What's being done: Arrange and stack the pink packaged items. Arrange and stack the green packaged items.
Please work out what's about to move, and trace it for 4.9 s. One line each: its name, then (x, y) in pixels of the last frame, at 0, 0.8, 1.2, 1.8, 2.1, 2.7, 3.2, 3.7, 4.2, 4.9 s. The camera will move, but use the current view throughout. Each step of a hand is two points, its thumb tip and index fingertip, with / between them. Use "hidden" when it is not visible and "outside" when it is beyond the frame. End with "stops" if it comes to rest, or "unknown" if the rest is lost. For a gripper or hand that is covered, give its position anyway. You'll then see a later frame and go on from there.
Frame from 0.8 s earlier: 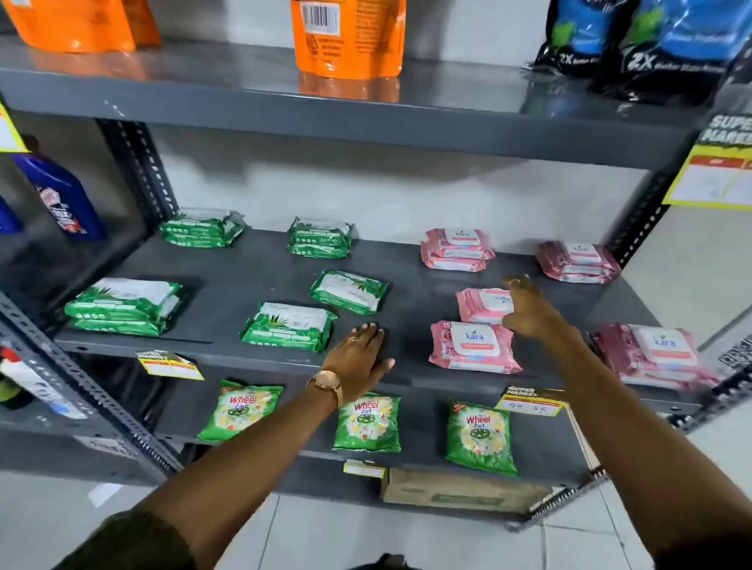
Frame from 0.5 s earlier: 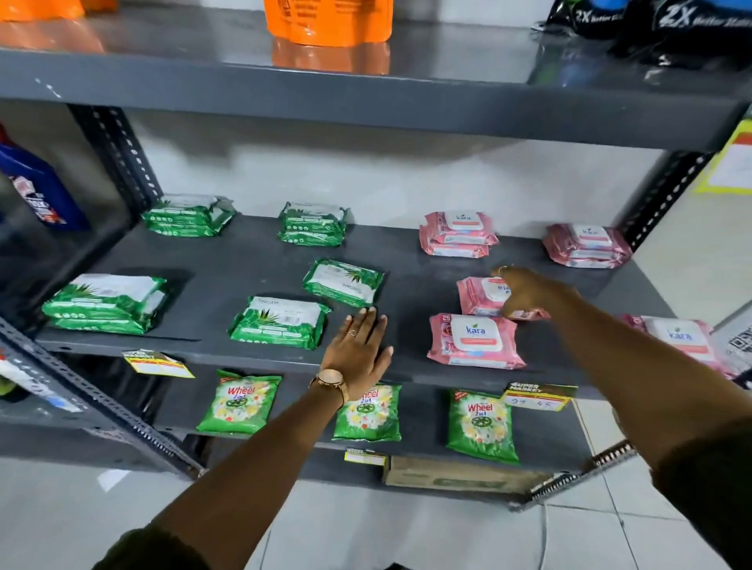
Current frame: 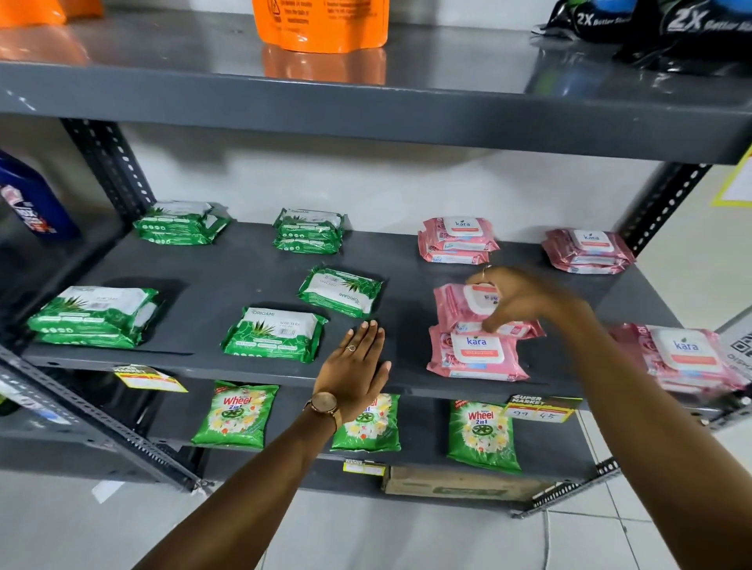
pink Kara wipes pack: (486, 309) (484, 343) (486, 342) (481, 337) stops
green wipes pack with white label: (341, 290) (341, 290) (341, 290) (341, 290) (341, 290) (341, 290) (339, 288) (274, 319) stops
left hand: (387, 359)/(379, 328) (385, 361)/(378, 332) (385, 361)/(378, 333) (385, 362)/(378, 335) (384, 364)/(377, 336) (252, 318)/(263, 302) (221, 322)/(222, 297) (216, 325)/(217, 290) (222, 321)/(215, 293) (221, 321)/(216, 293)
right hand: (486, 334)/(471, 290) (480, 311)/(513, 304) (510, 340)/(457, 316) (480, 351)/(471, 302) (479, 351)/(470, 302) (350, 305)/(359, 269) (333, 308)/(351, 278) (270, 339)/(275, 286) (241, 318)/(280, 294) (267, 340)/(274, 301)

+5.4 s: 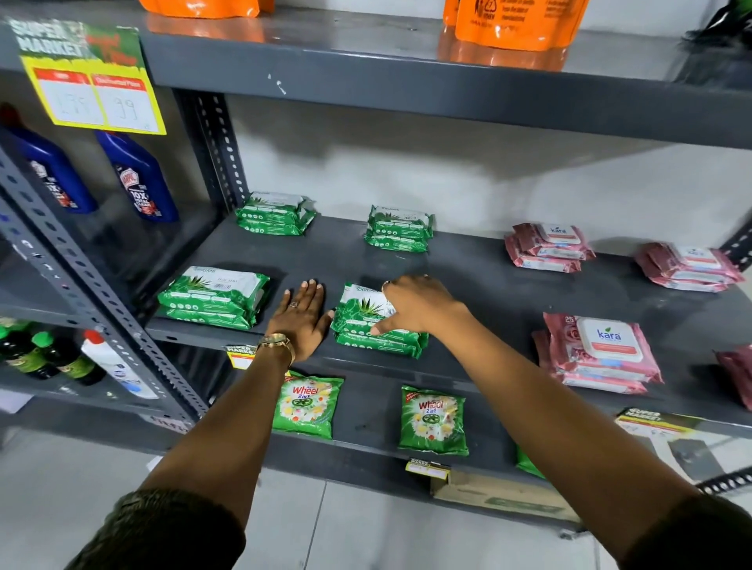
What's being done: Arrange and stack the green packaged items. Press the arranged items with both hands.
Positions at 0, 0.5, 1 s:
left hand: (327, 310)/(317, 283) (319, 297)/(315, 283) (413, 307)/(399, 276)
right hand: (372, 329)/(398, 304) (399, 307)/(423, 276) (578, 333)/(603, 304)

